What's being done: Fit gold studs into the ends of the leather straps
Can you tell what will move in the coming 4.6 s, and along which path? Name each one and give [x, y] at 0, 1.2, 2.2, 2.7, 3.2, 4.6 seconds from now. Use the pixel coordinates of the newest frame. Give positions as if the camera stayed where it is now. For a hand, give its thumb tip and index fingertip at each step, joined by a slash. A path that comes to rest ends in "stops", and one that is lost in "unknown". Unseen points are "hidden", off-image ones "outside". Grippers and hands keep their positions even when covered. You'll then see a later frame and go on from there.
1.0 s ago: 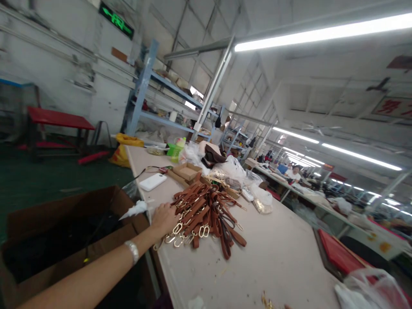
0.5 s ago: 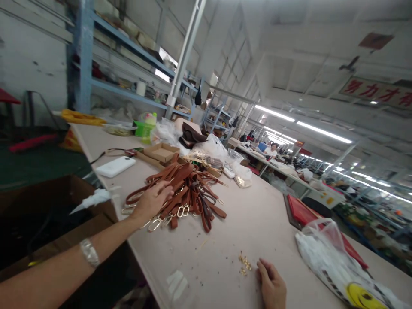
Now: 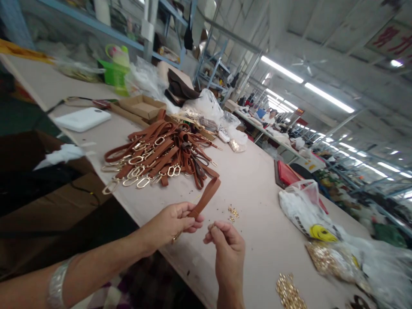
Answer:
brown leather strap with gold clasp: [201, 204] [222, 229] hidden hidden [225, 237] [225, 253]
left hand: [200, 221]/[203, 214] [212, 248]/[221, 236] unknown
right hand: [213, 226]/[212, 227] [212, 251]/[208, 251] [224, 266]/[226, 258] [285, 293]/[274, 282] [261, 274]/[256, 272] [210, 279]/[204, 275]

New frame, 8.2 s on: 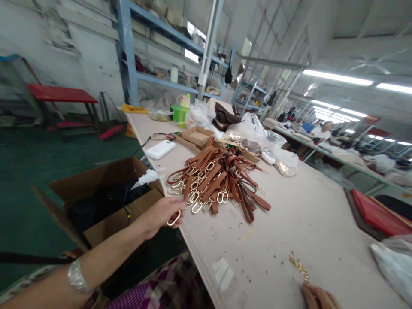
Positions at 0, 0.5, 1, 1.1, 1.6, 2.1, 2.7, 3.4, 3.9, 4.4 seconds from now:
brown leather strap with gold clasp: [185, 194] [204, 200] [293, 288] [288, 295] outside outside outside [281, 305] [268, 287] [276, 290]
left hand: [190, 205]/[184, 212] [219, 218]/[216, 217] [286, 298]/[284, 293] [278, 308]/[281, 304] outside outside outside unknown

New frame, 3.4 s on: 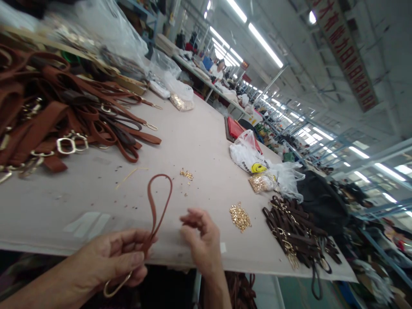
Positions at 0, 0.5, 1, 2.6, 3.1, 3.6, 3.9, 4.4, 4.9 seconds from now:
brown leather strap with gold clasp: [147, 216] [137, 211] [143, 208] [147, 255] hidden hidden hidden hidden hidden
brown leather strap with gold clasp: hidden hidden hidden hidden hidden outside [21, 147] [120, 191] [153, 203]
right hand: [190, 223]/[195, 208] [232, 208]/[230, 207] [175, 224]/[178, 222] unknown

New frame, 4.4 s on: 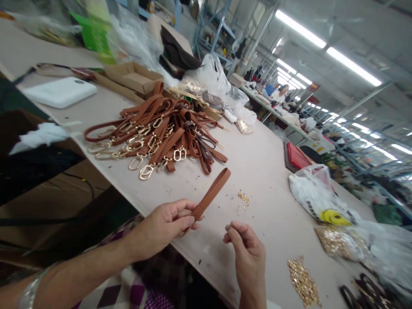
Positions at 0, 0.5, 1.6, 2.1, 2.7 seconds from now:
brown leather strap with gold clasp: [207, 199] [228, 220] [220, 225] [224, 225] [225, 227]
left hand: [199, 219]/[203, 214] [207, 240]/[222, 234] [207, 238]/[210, 230] [212, 242]/[211, 241] [202, 243]/[210, 244]
right hand: [231, 228]/[228, 228] [214, 240]/[210, 240] [296, 260]/[290, 252] [258, 249]/[259, 246] [216, 249]/[213, 251]

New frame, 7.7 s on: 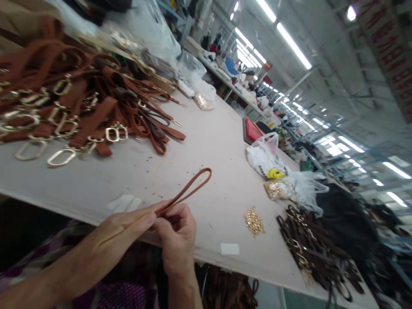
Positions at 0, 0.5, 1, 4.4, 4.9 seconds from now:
brown leather strap with gold clasp: [91, 124] [91, 124] [91, 124] [95, 130] [133, 172]
right hand: [158, 221]/[168, 219] [240, 215]/[240, 210] [248, 215]/[244, 209] [204, 188]/[201, 182] [200, 176]/[197, 179]

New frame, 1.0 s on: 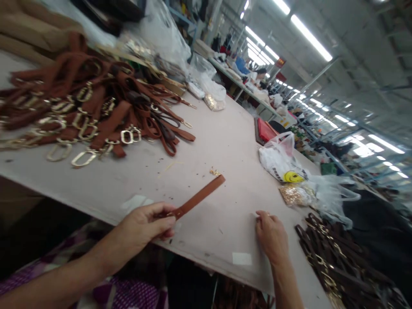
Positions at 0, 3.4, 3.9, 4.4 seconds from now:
brown leather strap with gold clasp: [109, 127] [105, 132] [140, 173] hidden
right hand: [259, 220]/[255, 214] [211, 191]/[208, 184] [207, 177]/[205, 180] [217, 191]/[214, 189]

